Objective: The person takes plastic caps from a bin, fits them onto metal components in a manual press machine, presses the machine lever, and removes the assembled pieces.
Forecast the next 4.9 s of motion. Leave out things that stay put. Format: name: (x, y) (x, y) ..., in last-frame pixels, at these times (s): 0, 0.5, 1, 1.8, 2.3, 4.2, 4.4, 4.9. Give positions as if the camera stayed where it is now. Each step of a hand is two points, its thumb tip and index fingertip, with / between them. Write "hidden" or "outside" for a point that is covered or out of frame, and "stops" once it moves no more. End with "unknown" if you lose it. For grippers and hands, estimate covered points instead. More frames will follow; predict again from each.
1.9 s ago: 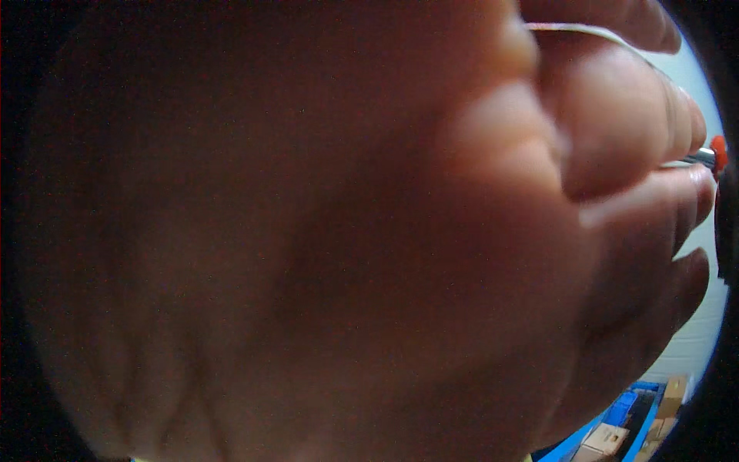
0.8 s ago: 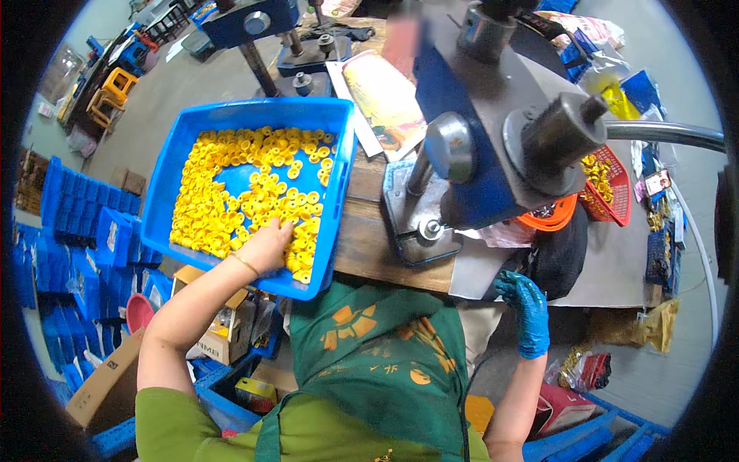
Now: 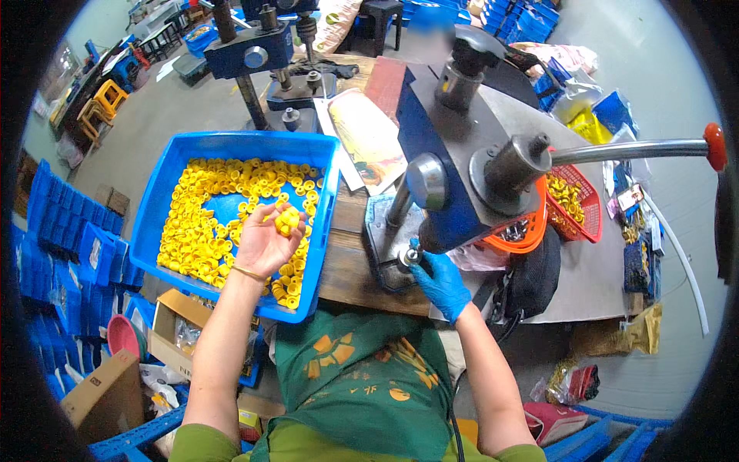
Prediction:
handful of yellow plastic caps: (286, 221) (354, 232) (378, 244) (408, 252) (407, 252) (394, 250) (387, 236) (386, 242)
black and silver metal component: (412, 254) (411, 256) (413, 254) (457, 251) (453, 256) (425, 248) (478, 229) (571, 191)
left hand: (275, 204)/(290, 204) (341, 204)/(362, 207) (381, 223)/(388, 226) (414, 260)/(414, 243) (416, 259)/(411, 245) (392, 237)/(395, 235) (401, 237)/(400, 231) (415, 259)/(414, 245)
right hand: (413, 268)/(415, 256) (413, 263)/(414, 250) (412, 261)/(418, 250) (453, 259)/(458, 247) (445, 260)/(454, 246) (453, 243)/(456, 232) (418, 256)/(428, 250) (558, 193)/(566, 185)

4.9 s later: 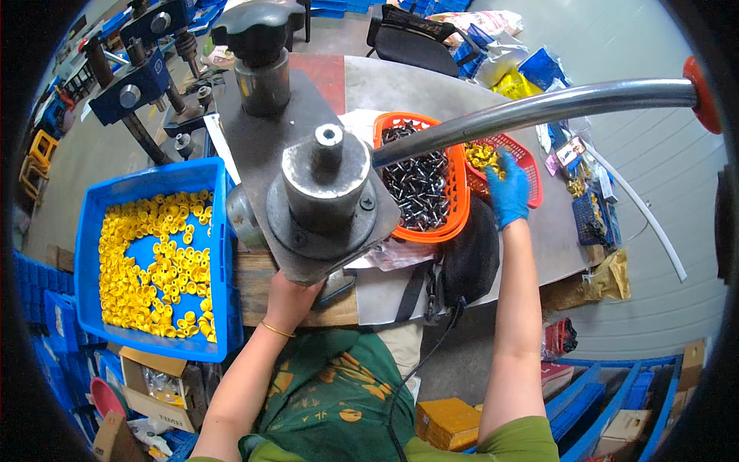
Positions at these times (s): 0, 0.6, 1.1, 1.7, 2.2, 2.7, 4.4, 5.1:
steel press lever with red knob: (554, 105) (554, 105) (554, 105) (562, 196) (559, 141) (580, 102) (560, 157) (565, 107)
handful of yellow plastic caps: (281, 273) (283, 280) (271, 290) (275, 285) (276, 286) (298, 276) (276, 284) (308, 280)
black and silver metal component: hidden hidden (307, 279) (306, 280) (306, 280) (306, 280) (306, 280) (508, 171)
left hand: (321, 282)/(316, 266) (299, 278)/(293, 267) (285, 287)/(282, 275) (291, 284)/(290, 271) (287, 274)/(289, 265) (310, 281)/(303, 266) (291, 279)/(288, 276) (318, 284)/(311, 269)
right hand: (484, 170)/(492, 158) (414, 219)/(412, 209) (319, 280)/(317, 271) (648, 268)/(641, 199) (596, 257)/(568, 198) (329, 280)/(333, 263) (628, 206)/(622, 181) (493, 171)/(503, 161)

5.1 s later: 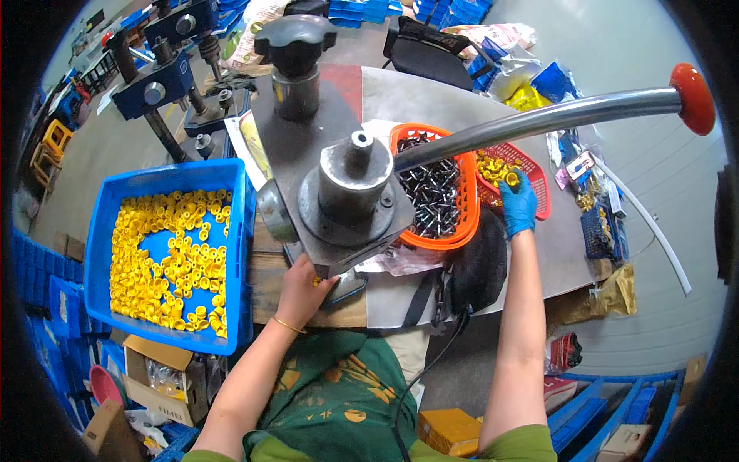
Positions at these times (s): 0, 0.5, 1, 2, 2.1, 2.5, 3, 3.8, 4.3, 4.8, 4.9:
steel press lever with red knob: (554, 117) (554, 117) (554, 117) (579, 191) (515, 269) (555, 180) (577, 117) (577, 117) (482, 289) (551, 119) (551, 119)
handful of yellow plastic caps: (320, 278) (304, 281) (287, 279) (294, 280) (287, 278) (292, 276) (308, 276) (285, 290) (291, 289) (290, 285) (297, 277)
left hand: (329, 282)/(323, 268) (322, 285)/(312, 274) (305, 277)/(301, 270) (309, 277)/(308, 269) (302, 278)/(301, 269) (306, 274)/(306, 268) (320, 280)/(315, 269) (275, 269)/(291, 263) (291, 265)/(302, 270) (296, 269)/(304, 263) (302, 268)/(308, 263)
right hand: (498, 180)/(508, 171) (427, 148)/(432, 150) (343, 269)/(341, 261) (629, 224)/(641, 193) (565, 293)/(582, 246) (648, 251)/(621, 209) (339, 276)/(342, 261) (339, 275)/(337, 256) (519, 347)/(527, 277) (401, 235)/(395, 204) (334, 280)/(330, 259)

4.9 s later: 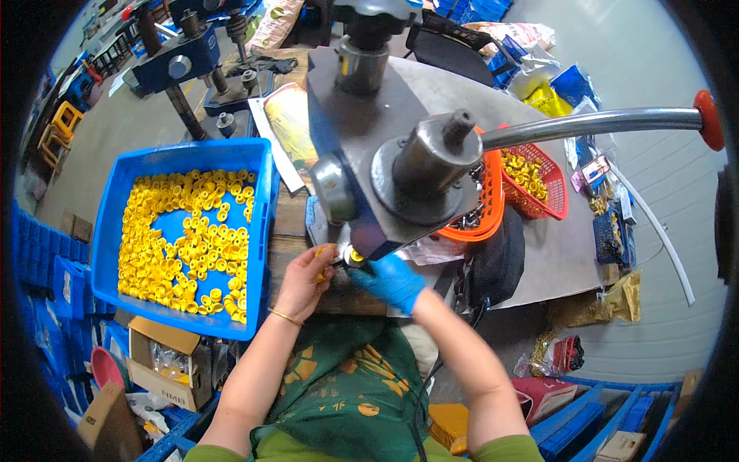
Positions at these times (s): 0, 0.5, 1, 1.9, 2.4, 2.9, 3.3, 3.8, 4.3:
steel press lever with red knob: (603, 122) (603, 122) (603, 122) (603, 122) (485, 278) (597, 116) stops
handful of yellow plastic caps: (322, 261) (338, 262) (333, 262) (310, 270) (323, 263) (321, 267) (338, 265) (306, 271) (308, 272)
black and silver metal component: (356, 256) (526, 165) hidden hidden hidden hidden hidden hidden hidden
left hand: (329, 252)/(334, 247) (357, 266)/(350, 256) (350, 266)/(339, 258) (324, 267)/(324, 259) (336, 258)/(337, 254) (338, 266)/(336, 258) (353, 267)/(348, 252) (325, 266)/(324, 260) (323, 269)/(324, 263)
right hand: (360, 265)/(357, 243) (515, 167)/(523, 159) (447, 165)/(444, 157) (446, 208)/(445, 196) (481, 326)/(484, 274) (363, 269)/(359, 257) (370, 262)/(378, 247) (349, 269)/(348, 246) (608, 169)/(584, 113)

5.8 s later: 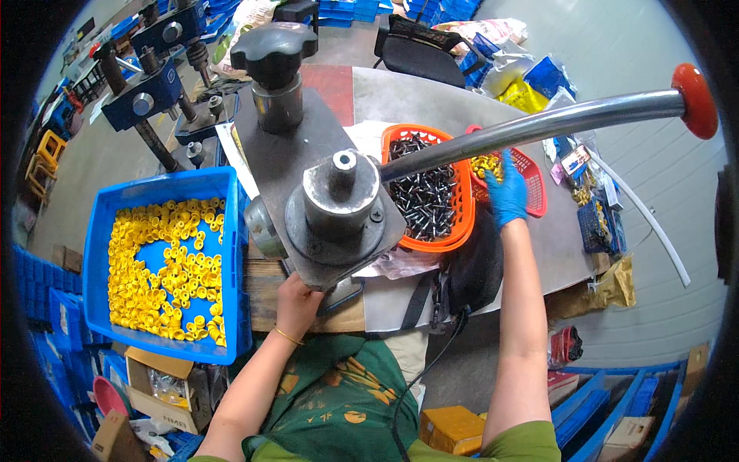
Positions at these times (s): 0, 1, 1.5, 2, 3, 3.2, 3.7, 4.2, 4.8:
steel press lever with red knob: (554, 122) (554, 122) (554, 122) (356, 325) (581, 119) stops
handful of yellow plastic caps: hidden (293, 291) (291, 292) (300, 292) (303, 282) (295, 281) (308, 276) (288, 279) (287, 287)
left hand: (320, 287)/(321, 277) (293, 278)/(297, 268) (289, 279)/(294, 265) (313, 293)/(314, 280) (296, 273)/(301, 267) (302, 271)/(306, 263) (325, 279)/(321, 264) (305, 279)/(301, 267) (303, 285)/(300, 271)
right hand: (486, 171)/(495, 152) (337, 285)/(335, 272) (325, 284)/(326, 269) unknown

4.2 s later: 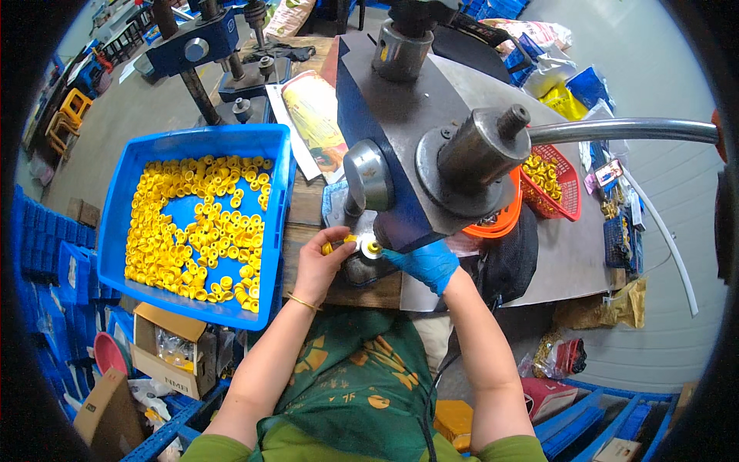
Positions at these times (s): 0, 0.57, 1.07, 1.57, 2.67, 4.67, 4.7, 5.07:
steel press lever with red knob: (633, 129) (633, 129) (511, 272) (628, 123) stops
handful of yellow plastic caps: (335, 245) (333, 252) (355, 249) (352, 248) (348, 233) (340, 264) (341, 264) (333, 262)
left hand: (353, 246)/(350, 233) (352, 251)/(348, 238) (354, 238)/(358, 234) (353, 239)/(355, 232) (367, 232)/(366, 228) (338, 254)/(342, 242) (339, 254)/(344, 243) (344, 257)/(344, 245)
right hand: (383, 250)/(382, 235) (432, 220)/(438, 194) (526, 326)/(534, 270) (417, 242)/(410, 227) (383, 250)/(384, 230) (376, 251)/(376, 242) (374, 252)/(374, 243) (462, 219)/(459, 194)

